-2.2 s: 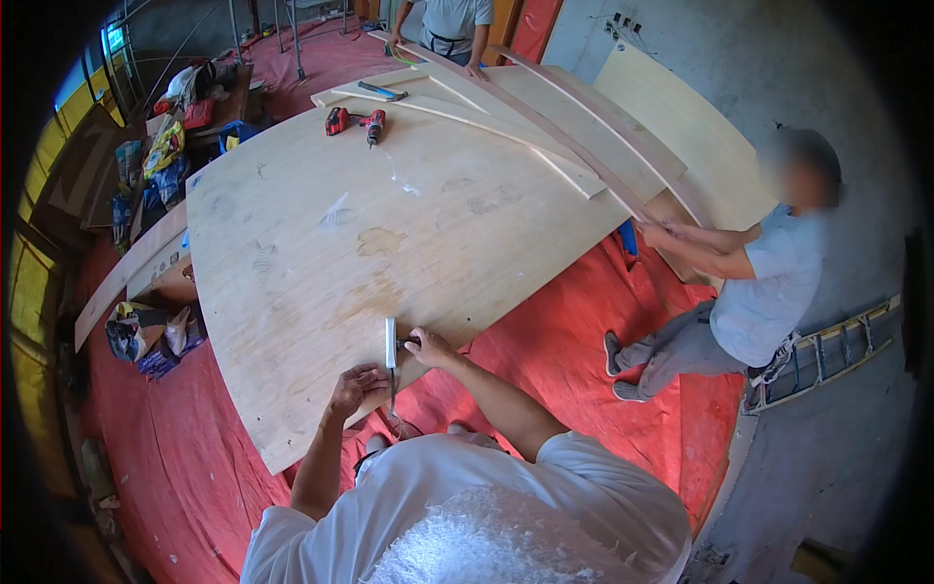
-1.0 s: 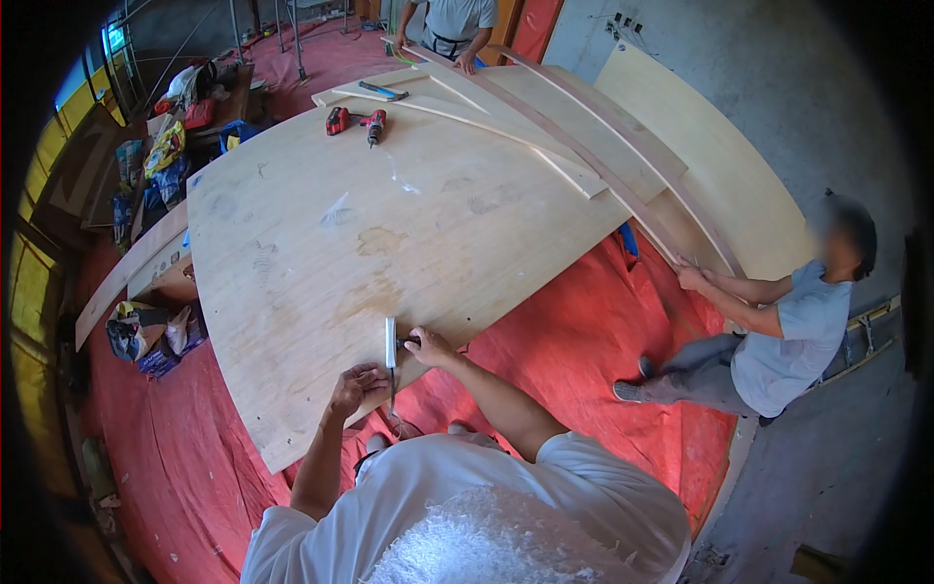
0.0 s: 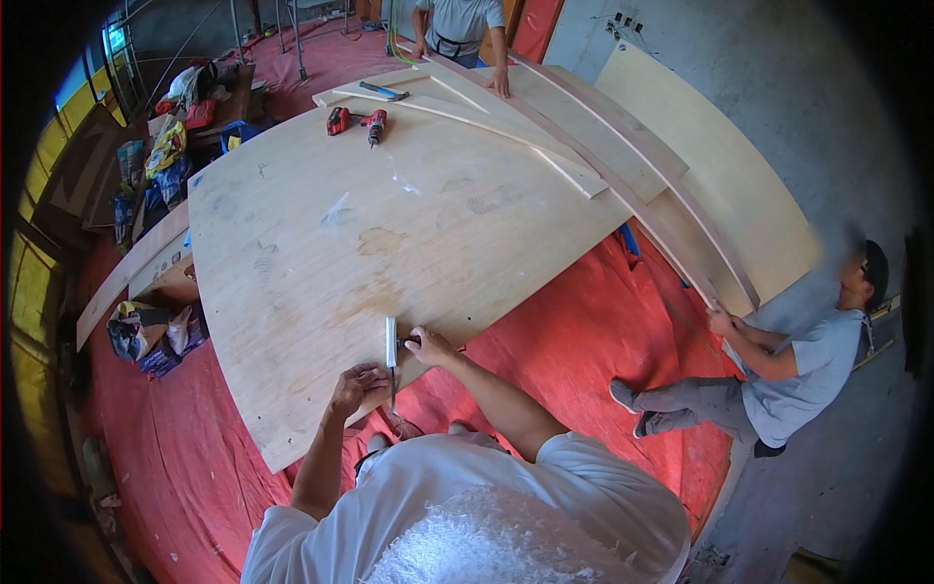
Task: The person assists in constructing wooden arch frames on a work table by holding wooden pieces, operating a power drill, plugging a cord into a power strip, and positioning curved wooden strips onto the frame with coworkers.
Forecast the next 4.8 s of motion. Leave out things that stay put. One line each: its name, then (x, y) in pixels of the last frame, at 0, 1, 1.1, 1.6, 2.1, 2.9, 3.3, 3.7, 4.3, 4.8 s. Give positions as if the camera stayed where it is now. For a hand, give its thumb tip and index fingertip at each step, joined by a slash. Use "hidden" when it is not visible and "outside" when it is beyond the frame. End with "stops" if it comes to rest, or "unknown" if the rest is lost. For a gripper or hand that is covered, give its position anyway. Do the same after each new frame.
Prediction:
white power strip: (391, 340) (391, 341) (391, 341) (390, 341) (390, 342) (392, 341) (392, 342) (392, 341) (390, 341) (371, 331)
black plug with cord: (409, 342) (409, 341) (409, 341) (408, 341) (408, 341) (409, 341) (409, 342) (409, 341) (408, 342) (388, 335)
left hand: (373, 371)/(377, 365) (373, 370)/(378, 365) (373, 371)/(377, 365) (373, 371)/(378, 365) (374, 371)/(378, 364) (374, 370)/(379, 365) (374, 370)/(378, 364) (374, 370)/(379, 364) (374, 369)/(378, 363) (396, 363)/(379, 335)
right hand: (405, 343)/(412, 333) (404, 343)/(412, 333) (404, 343)/(412, 333) (405, 343)/(412, 332) (405, 343)/(412, 333) (405, 343)/(413, 332) (405, 343)/(413, 332) (405, 343)/(414, 331) (404, 344)/(409, 336) (422, 323)/(426, 305)

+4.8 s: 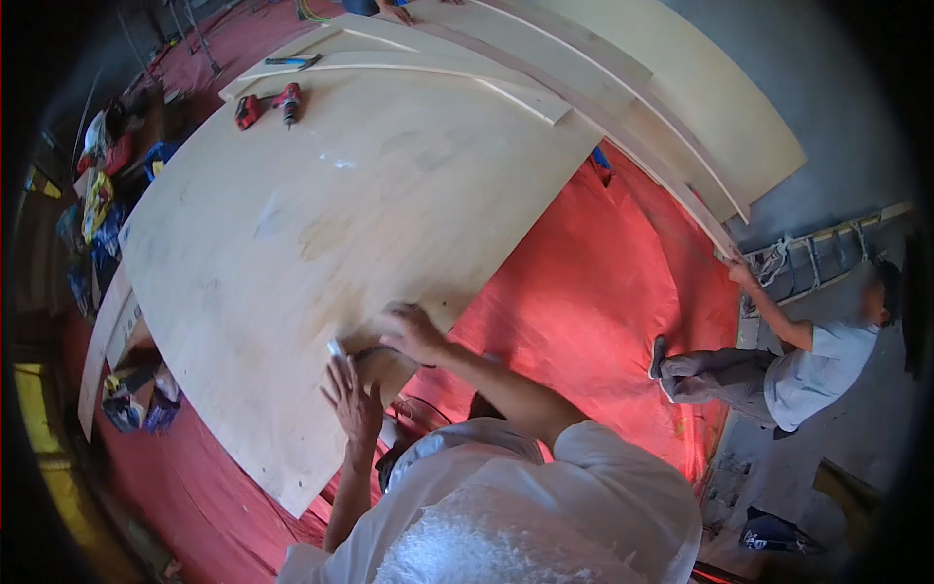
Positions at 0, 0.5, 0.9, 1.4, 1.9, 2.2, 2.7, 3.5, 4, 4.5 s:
white power strip: (339, 356) (343, 355) (337, 364) (330, 374) (331, 372) (335, 367) (332, 372) (334, 368) (336, 368) (340, 362)
black plug with cord: (358, 355) (356, 360) (351, 369) (346, 379) (348, 378) (351, 372) (350, 379) (352, 374) (355, 371) (357, 359)
long pinkish curved wooden strip: (606, 124) (587, 86) (596, 78) (610, 79) (617, 86) (621, 90) (624, 100) (645, 127) (504, 215) (504, 215)
right hand: (392, 327)/(391, 305) (570, 97)/(577, 92) (579, 101)/(585, 97) (595, 112)/(600, 107) (610, 125)/(615, 118) (619, 132)/(623, 124) (633, 142)/(636, 135) (679, 179)/(682, 174) (679, 168)/(688, 157) (553, 308)/(544, 297)

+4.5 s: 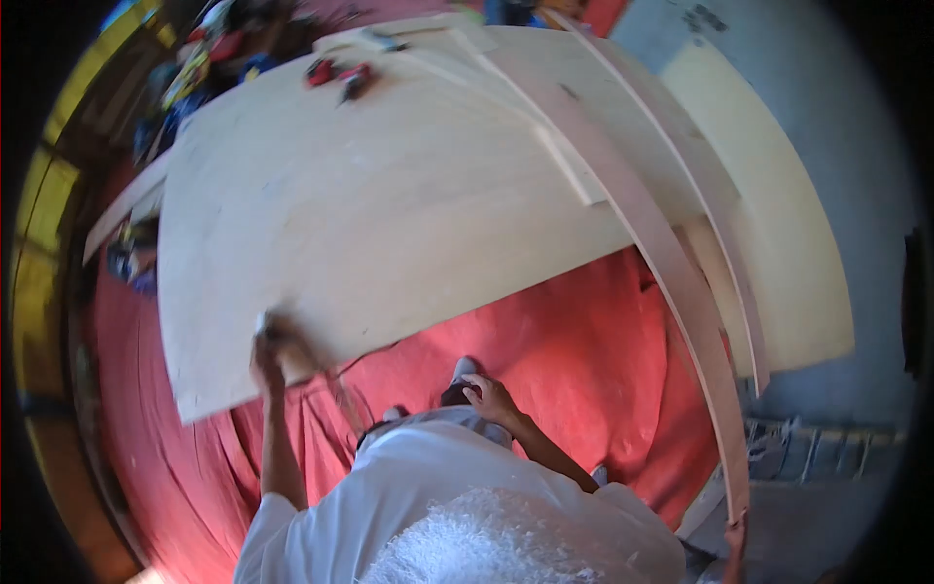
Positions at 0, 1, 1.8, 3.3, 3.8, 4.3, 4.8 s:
white power strip: (264, 328) (268, 360) (237, 351) (326, 347) (328, 345) (277, 325) (226, 348)
black plug with cord: (279, 334) (285, 363) (253, 352) (342, 362) (344, 362) (327, 356) (396, 340)
left hand: (267, 346)/(262, 332) (269, 384)/(261, 371) (236, 340)/(251, 352) (332, 350)/(334, 359) (333, 346)/(333, 357) (264, 325)/(266, 319) (213, 330)/(231, 341)
right hand: (469, 388)/(468, 374) (294, 373)/(295, 365) outside/(314, 155) (345, 381)/(351, 369) (345, 376)/(349, 371) (337, 371)/(346, 368) (397, 350)/(409, 352)

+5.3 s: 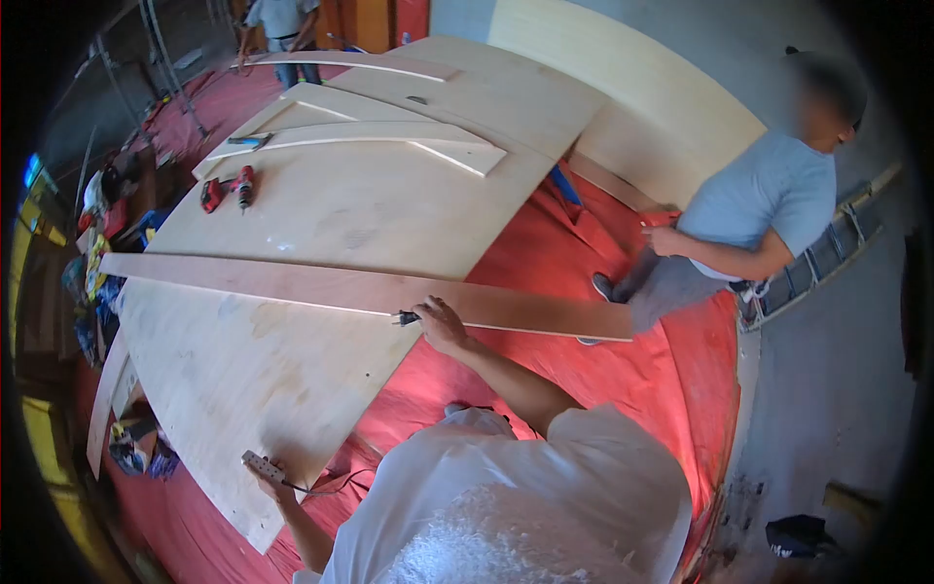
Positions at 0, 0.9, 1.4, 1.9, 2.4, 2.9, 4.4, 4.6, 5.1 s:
white power strip: (263, 467) (265, 464) (357, 388) (297, 453) (302, 457) stops
black plug with cord: (407, 317) (464, 327) (371, 362) (285, 425) stops
left hand: (244, 465)/(261, 456) (251, 453)/(266, 451) (380, 391)/(379, 389) (299, 442)/(306, 445) stops
right hand: (423, 322)/(418, 313) (453, 337)/(454, 336) (368, 379)/(372, 381) (538, 371)/(508, 401) (644, 355)/(564, 416) (420, 374)/(427, 373) unknown

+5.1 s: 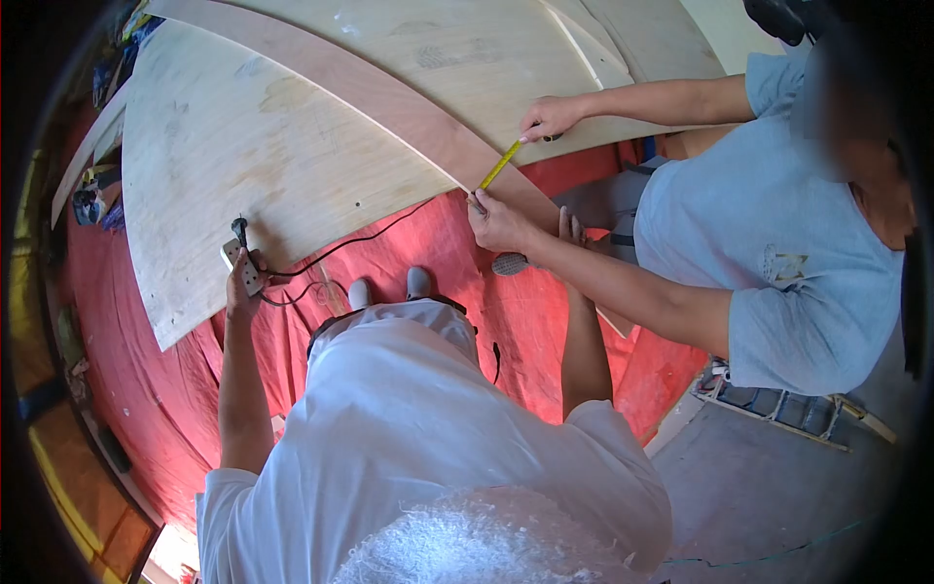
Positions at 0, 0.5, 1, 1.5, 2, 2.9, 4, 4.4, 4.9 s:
white power strip: (242, 267) (242, 267) (243, 266) (242, 265) (243, 265) (242, 266) (237, 270) (316, 242) (361, 238)
black plug with cord: (239, 228) (240, 228) (239, 228) (240, 227) (240, 227) (240, 227) (235, 232) (334, 208) (360, 203)
long pinkish curved wooden strip: hidden (394, 108) (395, 108) (397, 107) (398, 108) (414, 117) (293, 77) (342, 105) (342, 105)
left hand: (242, 249)/(256, 259) (242, 249)/(257, 259) (242, 249)/(258, 257) (243, 250)/(259, 254) (243, 250)/(259, 254) (241, 251)/(256, 256) (240, 254)/(253, 260) (329, 247)/(331, 252) (380, 253)/(378, 249)

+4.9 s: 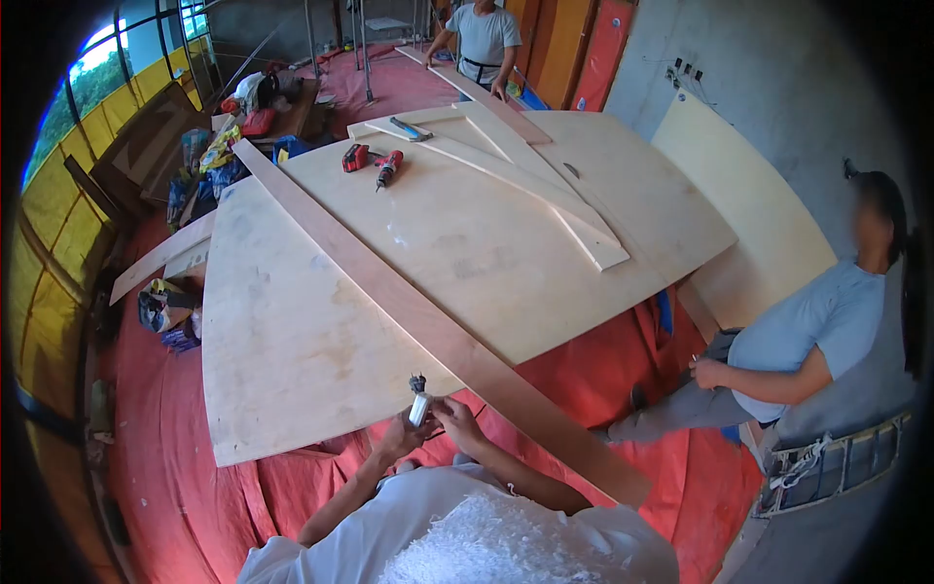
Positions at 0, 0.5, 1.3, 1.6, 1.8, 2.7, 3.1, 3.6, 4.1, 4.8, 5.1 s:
white power strip: (419, 410) (367, 391) (328, 367) (332, 375) (331, 385) (236, 331) stops
black plug with cord: (417, 385) (433, 362) (350, 382) (354, 389) (347, 392) (248, 333) stops
long pinkish curved wooden strip: (409, 310) (409, 310) (409, 310) (409, 310) (409, 310) (338, 281) (309, 290) (441, 485) (478, 582) (214, 503) (195, 569)
left hand: (433, 422)/(431, 420) (374, 393)/(385, 396) (304, 368)/(343, 360) (312, 370)/(346, 375) (316, 365)/(336, 386) (243, 325)/(236, 328) (286, 315)/(302, 315) (356, 367)/(371, 371) (358, 483)/(397, 494) outside/(243, 582) outside
right hand: (432, 407)/(426, 401) (429, 385)/(417, 390) (370, 380)/(373, 391) (363, 389)/(371, 399) (369, 394)/(377, 387) (462, 442)/(489, 389) (437, 487)/(476, 429) outside outside outside/(524, 583) outside/(483, 579)

